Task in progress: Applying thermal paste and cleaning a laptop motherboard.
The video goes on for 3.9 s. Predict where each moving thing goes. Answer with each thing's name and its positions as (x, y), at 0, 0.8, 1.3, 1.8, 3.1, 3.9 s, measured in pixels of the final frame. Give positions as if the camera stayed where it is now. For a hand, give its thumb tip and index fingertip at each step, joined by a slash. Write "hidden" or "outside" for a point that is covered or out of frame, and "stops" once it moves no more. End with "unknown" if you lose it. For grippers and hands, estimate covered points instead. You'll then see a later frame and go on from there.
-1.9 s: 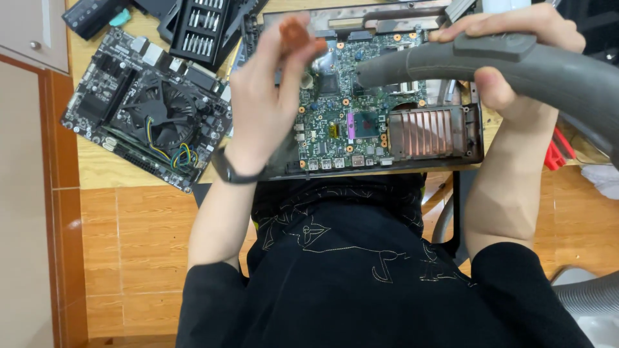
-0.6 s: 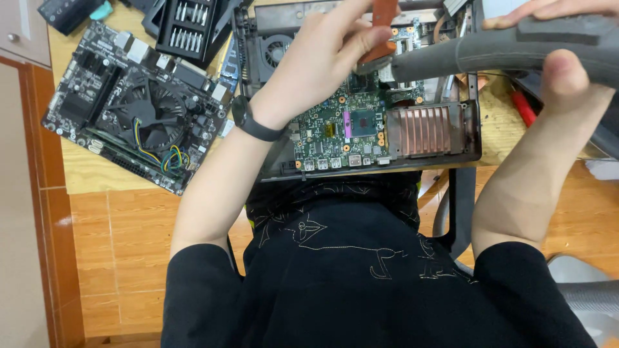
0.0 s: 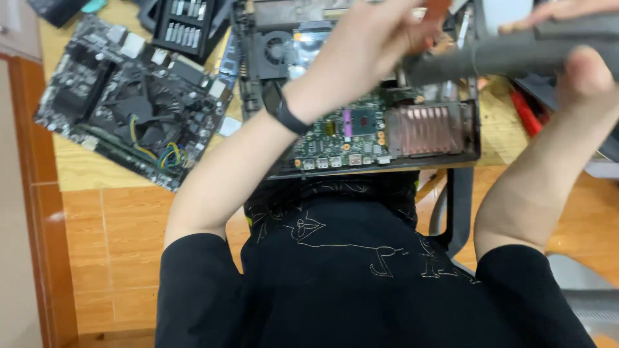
orange-handled paintbrush: (430, 27) (343, 80) (327, 77) (292, 65) (313, 49) (345, 48)
gray vacuum hose with nozzle: (542, 50) (549, 58) (544, 69) (536, 72) (546, 71) (616, 80)
left hand: (419, 30)/outside (343, 87)/(347, 55) (328, 82)/(338, 43) (288, 63)/(275, 37) (309, 49)/(299, 29) (356, 56)/(356, 35)
right hand: (578, 67)/(548, 28) (559, 84)/(555, 24) (534, 89)/(525, 39) (522, 90)/(521, 32) (537, 92)/(534, 33) outside

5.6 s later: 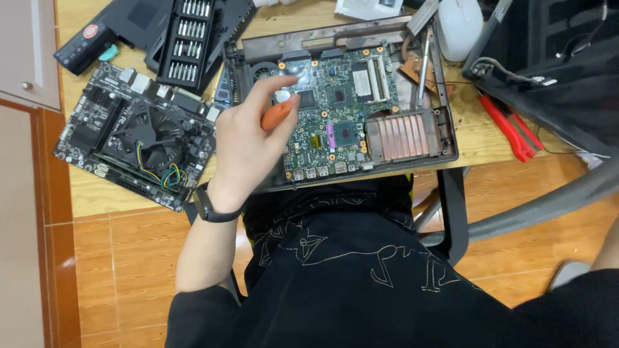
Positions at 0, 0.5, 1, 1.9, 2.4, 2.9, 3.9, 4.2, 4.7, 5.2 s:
orange-handled paintbrush: (278, 114) (281, 130) (277, 136) (283, 146) (211, 118) (195, 82) (201, 93) stops
gray vacuum hose with nozzle: hidden hidden (585, 145) (600, 143) (583, 160) (558, 186) stops
silver precision knife: (424, 70) (424, 70) (424, 70) (424, 70) (424, 70) (424, 70) (406, 74) (398, 87) (392, 96) (390, 92)
left hand: (298, 103)/(290, 79) (304, 116)/(300, 95) (306, 116)/(303, 100) (309, 129)/(308, 119) (211, 106)/(210, 96) (180, 133)/(197, 99) (345, 144)/(344, 113) (344, 142)/(343, 114) stops

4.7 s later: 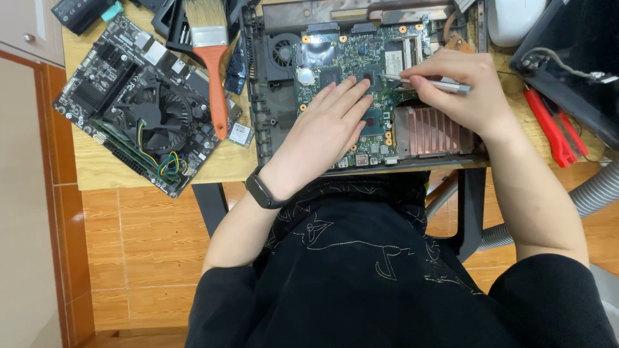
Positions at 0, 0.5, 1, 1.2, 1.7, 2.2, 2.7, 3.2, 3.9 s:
silver precision knife: (427, 82) (425, 77) (425, 79) (425, 80) (424, 80) (424, 82) (419, 86) (422, 82) (376, 105)
left hand: (362, 126)/(369, 96) (362, 126)/(368, 97) (361, 127)/(368, 98) (361, 127)/(368, 97) (360, 128)/(367, 98) (349, 91)/(346, 58) (363, 94)/(362, 60) (362, 92)/(361, 59) (321, 68)/(323, 31)
right hand: (415, 81)/(409, 72) (414, 75)/(410, 71) (411, 79)/(408, 73) (412, 78)/(409, 73) (412, 76)/(409, 73) (411, 78)/(405, 75) (407, 85)/(400, 79) (410, 80)/(405, 76) (364, 112)/(358, 101)

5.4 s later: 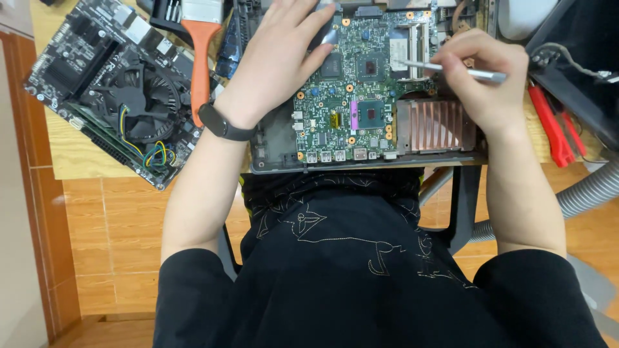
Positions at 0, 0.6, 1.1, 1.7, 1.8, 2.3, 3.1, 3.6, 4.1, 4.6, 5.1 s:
orange-handled paintbrush: (201, 39) (201, 39) (201, 39) (201, 39) (201, 39) (201, 39) (201, 39) (201, 39) (201, 39) (184, 26) (187, 27)
silver precision knife: (451, 70) (430, 79) (441, 74) (492, 54) (490, 52) (477, 50) (489, 46) (487, 40) (487, 42) stops
blue RAM stick: (228, 52) (228, 52) (228, 52) (228, 52) (228, 52) (228, 52) (226, 36) (380, 95) stops
right hand: (449, 52)/(445, 59) (420, 80)/(418, 72) (430, 72)/(426, 70) (492, 45)/(485, 48) (494, 44)/(486, 45) (479, 38)/(466, 41) (500, 32)/(483, 36) (494, 29)/(476, 30) (495, 29)/(477, 30) (492, 25)/(476, 31) (488, 31)/(472, 35)

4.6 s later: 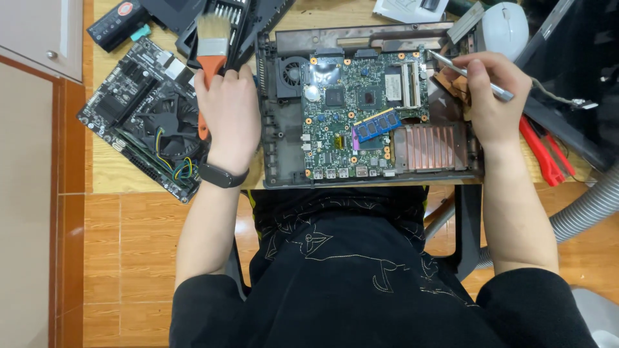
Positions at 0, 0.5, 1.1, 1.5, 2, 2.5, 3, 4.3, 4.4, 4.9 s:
orange-handled paintbrush: (211, 66) (208, 68) (202, 66) (208, 68) (201, 65) (195, 64) stops
silver precision knife: (470, 75) (469, 77) (464, 76) (464, 78) (470, 79) (469, 79) (466, 81) (460, 83) (461, 82) (463, 88)
blue RAM stick: (377, 125) (377, 125) (377, 125) (377, 125) (377, 125) (377, 125) (377, 125) (378, 121) (379, 120) (365, 107)
blue RAM stick: (246, 77) (246, 77) (246, 77) (246, 77) (246, 77) (244, 78) hidden (315, 65) stops
left hand: (239, 88)/(243, 79) (239, 81)/(240, 72) (251, 74)/(242, 58) (245, 92)/(252, 72) (245, 100)/(247, 95) (242, 90)/(237, 89) (240, 92)/(242, 92) (378, 144)/(364, 102) (376, 141)/(367, 107) (360, 119)/(357, 93)
right hand: (473, 61)/(460, 66) (469, 66)/(457, 70) (466, 69)/(455, 71) (466, 69)/(455, 71) (471, 64)/(460, 69) (468, 65)/(458, 70) (466, 66)/(457, 69) (450, 74)/(450, 69) (448, 77)/(452, 71) (447, 76)/(445, 69)

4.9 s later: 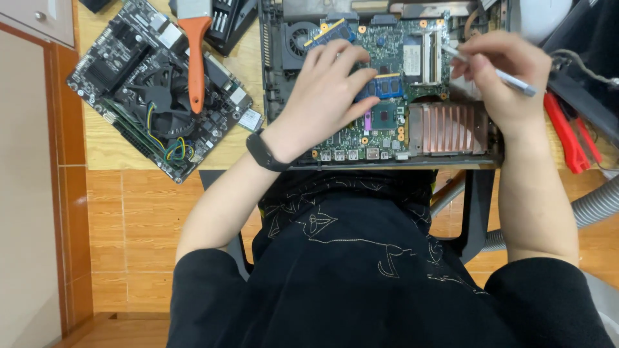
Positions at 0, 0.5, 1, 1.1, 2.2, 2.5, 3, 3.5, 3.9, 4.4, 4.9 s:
silver precision knife: (489, 70) (432, 96) (430, 93) (430, 92) (426, 93) (425, 92) (449, 81) (456, 79) (451, 81) (456, 81) (440, 97)
blue RAM stick: (379, 88) (377, 91) (376, 93) (377, 93) (376, 94) (375, 94) (374, 96) (378, 92) (345, 108) (342, 97) (369, 103)
left hand: (372, 101)/(371, 72) (369, 100)/(371, 77) (368, 100)/(371, 79) (369, 100)/(371, 79) (367, 101)/(372, 81) (366, 101)/(372, 80) (359, 105)/(365, 77) (365, 79)/(375, 54) (365, 91)/(372, 63) (347, 129)/(358, 72) (373, 134)/(398, 68)
right hand: (473, 55)/(470, 48) (413, 100)/(405, 93) (411, 94)/(406, 88) (411, 95)/(406, 89) (410, 95)/(405, 91) (409, 95)/(405, 91) (434, 73)/(430, 75) (440, 70)/(435, 71) (436, 73)/(433, 76) (436, 72)/(436, 78) (419, 98)/(416, 97)

